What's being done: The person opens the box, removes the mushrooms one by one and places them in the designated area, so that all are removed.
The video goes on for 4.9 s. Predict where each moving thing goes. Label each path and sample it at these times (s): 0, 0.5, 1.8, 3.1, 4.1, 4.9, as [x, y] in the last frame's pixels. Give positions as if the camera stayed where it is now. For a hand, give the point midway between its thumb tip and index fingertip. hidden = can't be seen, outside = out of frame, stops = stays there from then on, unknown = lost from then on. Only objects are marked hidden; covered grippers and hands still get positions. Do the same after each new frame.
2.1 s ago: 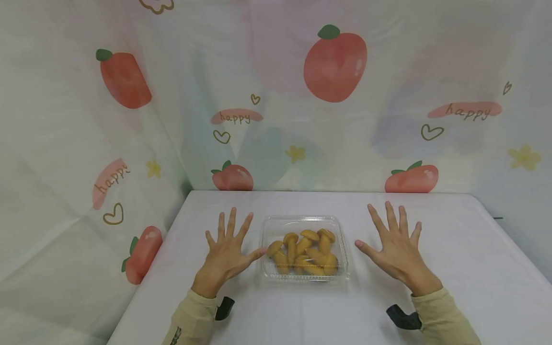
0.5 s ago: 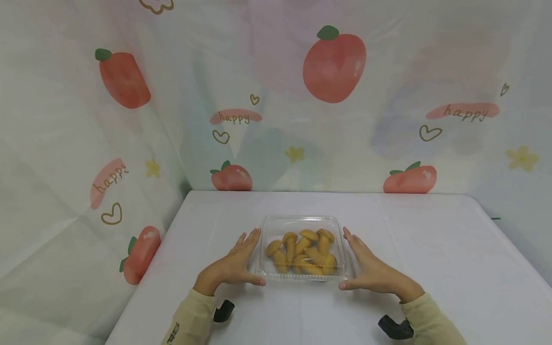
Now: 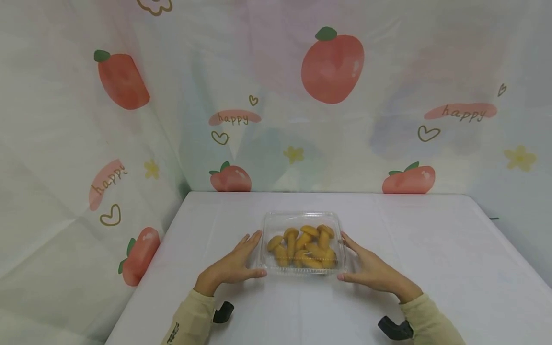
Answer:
right hand: [348, 252] [347, 250] [347, 247] [347, 241] [351, 243] [356, 241]

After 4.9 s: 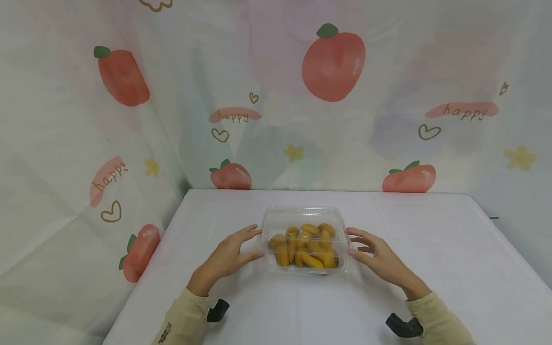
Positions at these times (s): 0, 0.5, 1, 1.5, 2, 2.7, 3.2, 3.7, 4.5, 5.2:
left hand: [273, 242] [270, 236] [267, 224] [270, 206] [275, 198] [276, 202] unknown
right hand: [355, 239] [358, 235] [358, 223] [354, 208] [352, 199] [347, 202] [346, 205] [346, 210] [351, 217] [342, 230]

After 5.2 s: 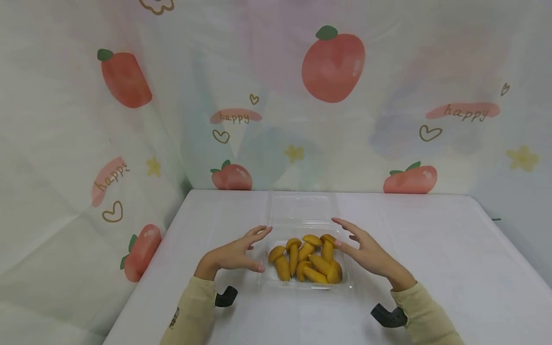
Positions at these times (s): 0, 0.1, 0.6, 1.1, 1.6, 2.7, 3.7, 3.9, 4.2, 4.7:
yellow mushroom: [310, 274] [310, 274] [310, 274] [310, 274] [310, 274] [308, 269] [313, 254] [317, 250] [326, 240] [333, 236]
right hand: [342, 231] [342, 232] [340, 234] [341, 235] [335, 240] [313, 264] [318, 250] [324, 239] [331, 231] [337, 229]

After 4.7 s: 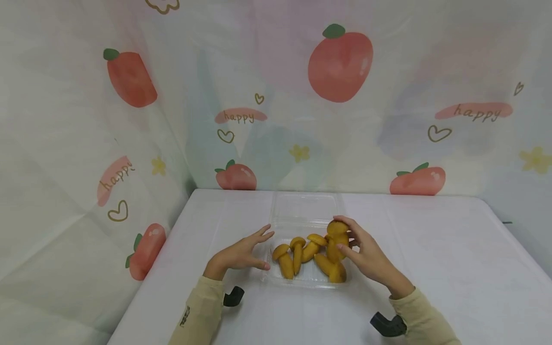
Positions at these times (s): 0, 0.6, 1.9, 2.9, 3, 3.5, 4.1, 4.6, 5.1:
yellow mushroom: [339, 238] [353, 229] [371, 231] [369, 236] stops
right hand: [343, 230] [358, 224] [377, 225] [375, 230] [375, 231] [372, 235] [374, 236] [375, 235] [383, 233]

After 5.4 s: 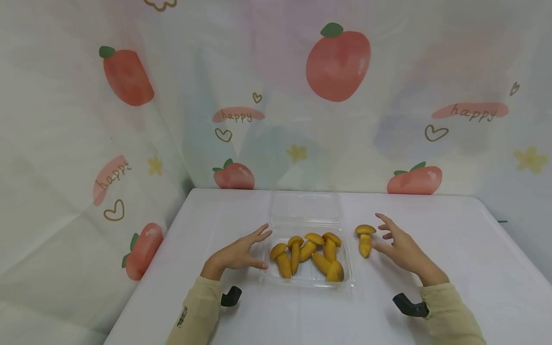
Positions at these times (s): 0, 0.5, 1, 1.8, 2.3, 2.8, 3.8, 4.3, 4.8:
yellow mushroom: [295, 252] [295, 252] [295, 252] [295, 252] [295, 252] [295, 253] [298, 251] [306, 246] [325, 245]
right hand: [381, 229] [367, 223] [354, 228] [323, 236] [308, 244] [300, 251] [303, 251] [315, 245] [330, 242]

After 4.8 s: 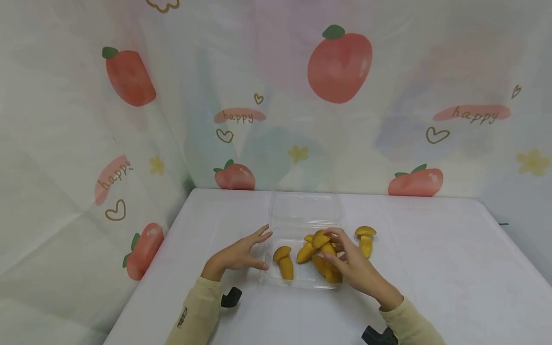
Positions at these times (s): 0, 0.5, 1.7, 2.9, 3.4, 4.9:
yellow mushroom: [325, 246] [330, 247] [366, 230] [385, 233] [392, 239] [388, 244]
right hand: [331, 243] [336, 241] [373, 226] [393, 228] [400, 233] [397, 238]

